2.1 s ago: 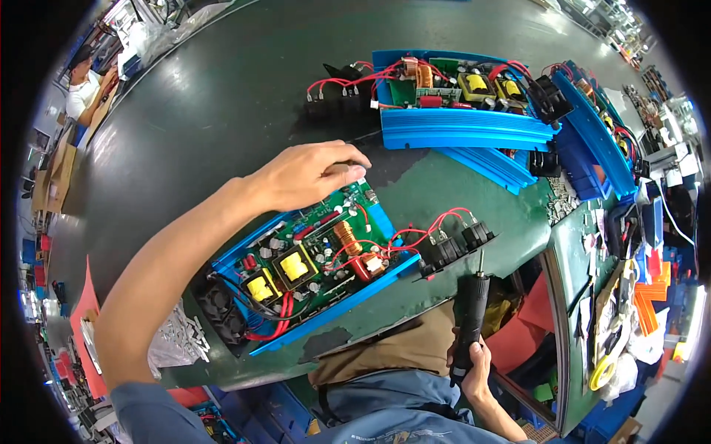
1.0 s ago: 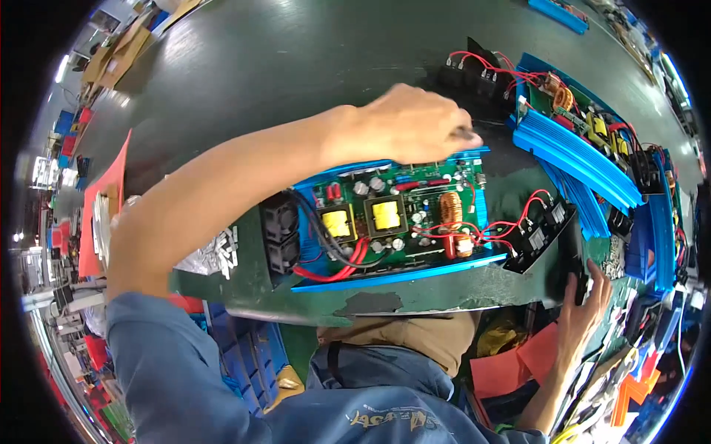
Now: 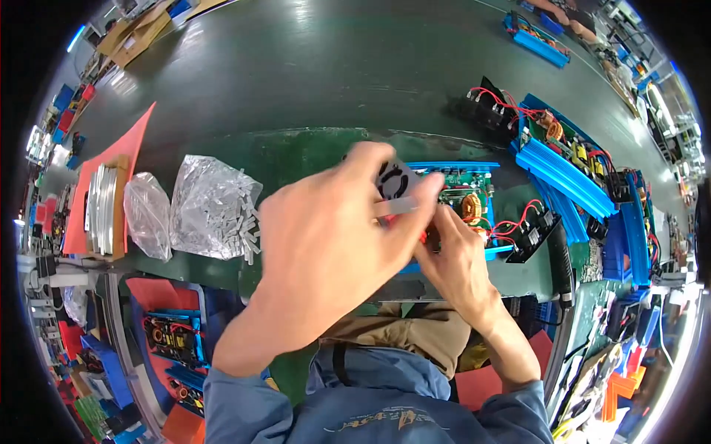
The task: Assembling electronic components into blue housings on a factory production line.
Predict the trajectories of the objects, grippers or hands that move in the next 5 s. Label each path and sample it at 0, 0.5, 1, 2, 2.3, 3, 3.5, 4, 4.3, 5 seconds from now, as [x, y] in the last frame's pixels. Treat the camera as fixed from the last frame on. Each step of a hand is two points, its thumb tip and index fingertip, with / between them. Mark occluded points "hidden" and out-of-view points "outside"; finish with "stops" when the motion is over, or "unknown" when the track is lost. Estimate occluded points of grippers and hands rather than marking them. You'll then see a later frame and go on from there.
blue inverter housing with circuit board: [455, 205] [401, 224] [422, 202] [422, 202] [422, 202] [415, 205] [420, 207] [420, 208] [420, 209] [437, 199]
black electric screwdriver: [561, 261] [561, 261] [561, 261] [542, 295] [461, 335] [398, 320] [399, 317] [399, 316] [398, 320] [399, 331]
metal tweezers: [396, 206] [344, 238] [312, 258] [312, 232] stops
black fan end panel with red terminal: [391, 181] [386, 162] [392, 168] stops
left hand: [396, 194]/[368, 180] [363, 280]/[365, 270] [333, 249]/[324, 243] [243, 233]/[240, 230] [299, 223]/[297, 212] [342, 221]/[344, 216] [347, 225]/[351, 223] [350, 225]/[353, 222] [349, 226]/[353, 223] [364, 245]/[370, 239]
right hand: [396, 241]/[415, 203] [417, 178]/[441, 173] [455, 230]/[463, 203] [523, 321]/[540, 307] [438, 368]/[446, 349] [413, 348]/[407, 339] [410, 348]/[408, 331] [410, 346]/[410, 335] [421, 339]/[398, 337] [429, 339]/[394, 360]

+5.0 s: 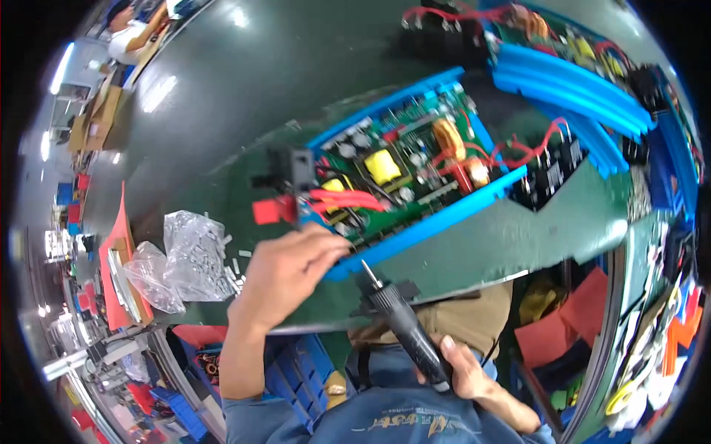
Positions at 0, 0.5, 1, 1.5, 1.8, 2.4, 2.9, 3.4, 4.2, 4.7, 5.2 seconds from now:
black electric screwdriver: [408, 333] [414, 337] [409, 337] [410, 336] [410, 336] [411, 335] [425, 335] [583, 263] [593, 214] stops
left hand: [332, 254]/[337, 244] [339, 264]/[337, 250] [328, 288]/[344, 256] [349, 282]/[346, 254] [344, 285]/[343, 261] [336, 285]/[343, 259] [345, 279]/[348, 253] [238, 143]/[246, 136] [259, 6]/outside [252, 8]/outside [280, 2]/outside
right hand: [445, 336]/[413, 361] [452, 339]/[408, 356] [443, 348]/[410, 346] [445, 353]/[412, 352] [411, 380]/[411, 356] [444, 349]/[418, 340] [456, 329]/[403, 353] [571, 296]/[586, 280] [532, 264]/[530, 263] [533, 268]/[529, 273] [568, 249]/[574, 246]

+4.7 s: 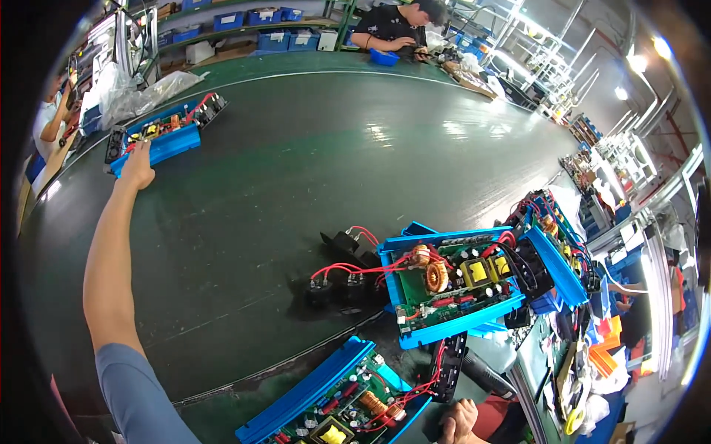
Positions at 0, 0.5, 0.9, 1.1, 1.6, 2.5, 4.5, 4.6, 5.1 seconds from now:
black electric screwdriver: [487, 377] [487, 377] [487, 377] [487, 377] [487, 377] [487, 377] outside stops
blue inverter housing with circuit board: [159, 138] [161, 186] [104, 296] [67, 355] outside outside stops
left hand: [143, 173]/[144, 142] [171, 192]/[170, 180] [130, 310]/[108, 289] [99, 368]/[73, 348] outside outside outside stops
right hand: [446, 418]/[444, 421] [469, 394]/[473, 387] [444, 393]/[443, 394] [443, 389]/[444, 390] [437, 398]/[435, 400] [494, 366]/[503, 349] outside outside outside

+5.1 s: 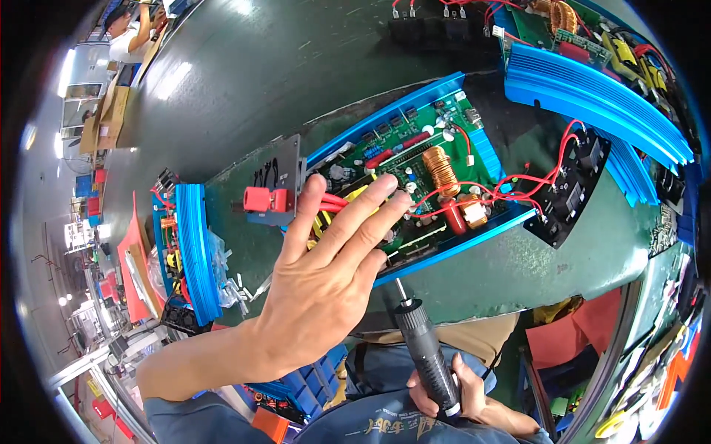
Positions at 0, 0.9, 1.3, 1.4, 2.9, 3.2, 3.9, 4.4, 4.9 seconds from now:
black electric screwdriver: [428, 355] [435, 348] [436, 348] [433, 353] [615, 249] stops
metal tweezers: [262, 286] [262, 286] [262, 286] [262, 286] [276, 258] [258, 294] [279, 310] [252, 319] [332, 319]
left hand: [371, 270]/[366, 270] [372, 288]/[373, 259] [372, 286]/[375, 255] [369, 291]/[377, 265] [267, 273]/[263, 260] [256, 300]/[249, 295] [268, 315]/[275, 306] [247, 325]/[254, 307] [336, 329]/[336, 309]
right hand: [463, 350]/[403, 386] [472, 353]/[418, 363] [465, 359]/[429, 354] [462, 357]/[420, 359] [543, 298]/[557, 283] [362, 350]/[319, 344] [248, 244]/[242, 233] [288, 355]/[282, 343] [433, 349]/[428, 334]

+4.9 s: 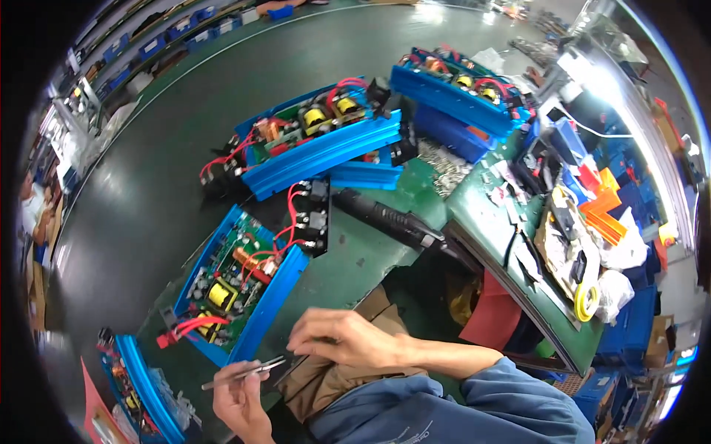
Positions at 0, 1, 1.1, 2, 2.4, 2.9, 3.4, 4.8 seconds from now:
black electric screwdriver: [394, 223] [394, 223] [387, 212] [358, 365] [357, 369] [352, 364] [356, 366] [333, 384]
metal tweezers: [242, 373] [227, 358] [224, 350] [232, 338] [248, 332] [252, 333] [235, 363] [229, 375]
left hand: [244, 373]/[238, 362] [236, 354]/[232, 348] [231, 344]/[226, 340] [233, 334]/[230, 327] [249, 331]/[243, 324] [254, 333]/[245, 326] [242, 351]/[234, 344] [236, 362]/[226, 358]
right hand: [302, 350]/[293, 343] [374, 257]/[370, 243] [402, 228]/[406, 207] [366, 393]/[369, 368] [376, 379]/[368, 371] [374, 368]/[368, 372] [381, 371]/[371, 371] [357, 388]/[349, 391]

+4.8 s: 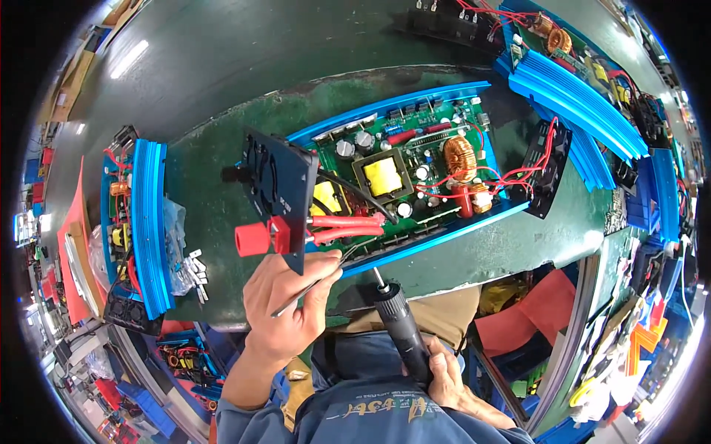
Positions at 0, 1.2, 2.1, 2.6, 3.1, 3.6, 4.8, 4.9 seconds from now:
blue inverter housing with circuit board: [405, 178] [405, 178] [405, 178] [405, 202] [376, 254] [468, 231] [404, 202] [400, 203]
black electric screwdriver: [403, 333] [406, 339] [431, 333] [509, 295] [531, 250] [573, 233] stops
metal tweezers: [309, 289] [351, 286] [378, 328] [394, 311] [405, 300] [412, 292] [225, 269] [197, 279]
left hand: [326, 270]/[323, 264] [342, 290]/[345, 258] [315, 319]/[306, 297] [334, 152]/[274, 150] [288, 243]/[268, 269] [384, 272]/[375, 281] [238, 257]/[228, 256] [205, 262]/[198, 260]
right hand: [431, 355]/[405, 343] [416, 370]/[397, 354] [463, 349]/[421, 342] [492, 325]/[491, 310] [521, 289]/[543, 259] [518, 297]/[545, 235] [501, 262]/[509, 246] [473, 262]/[477, 251]

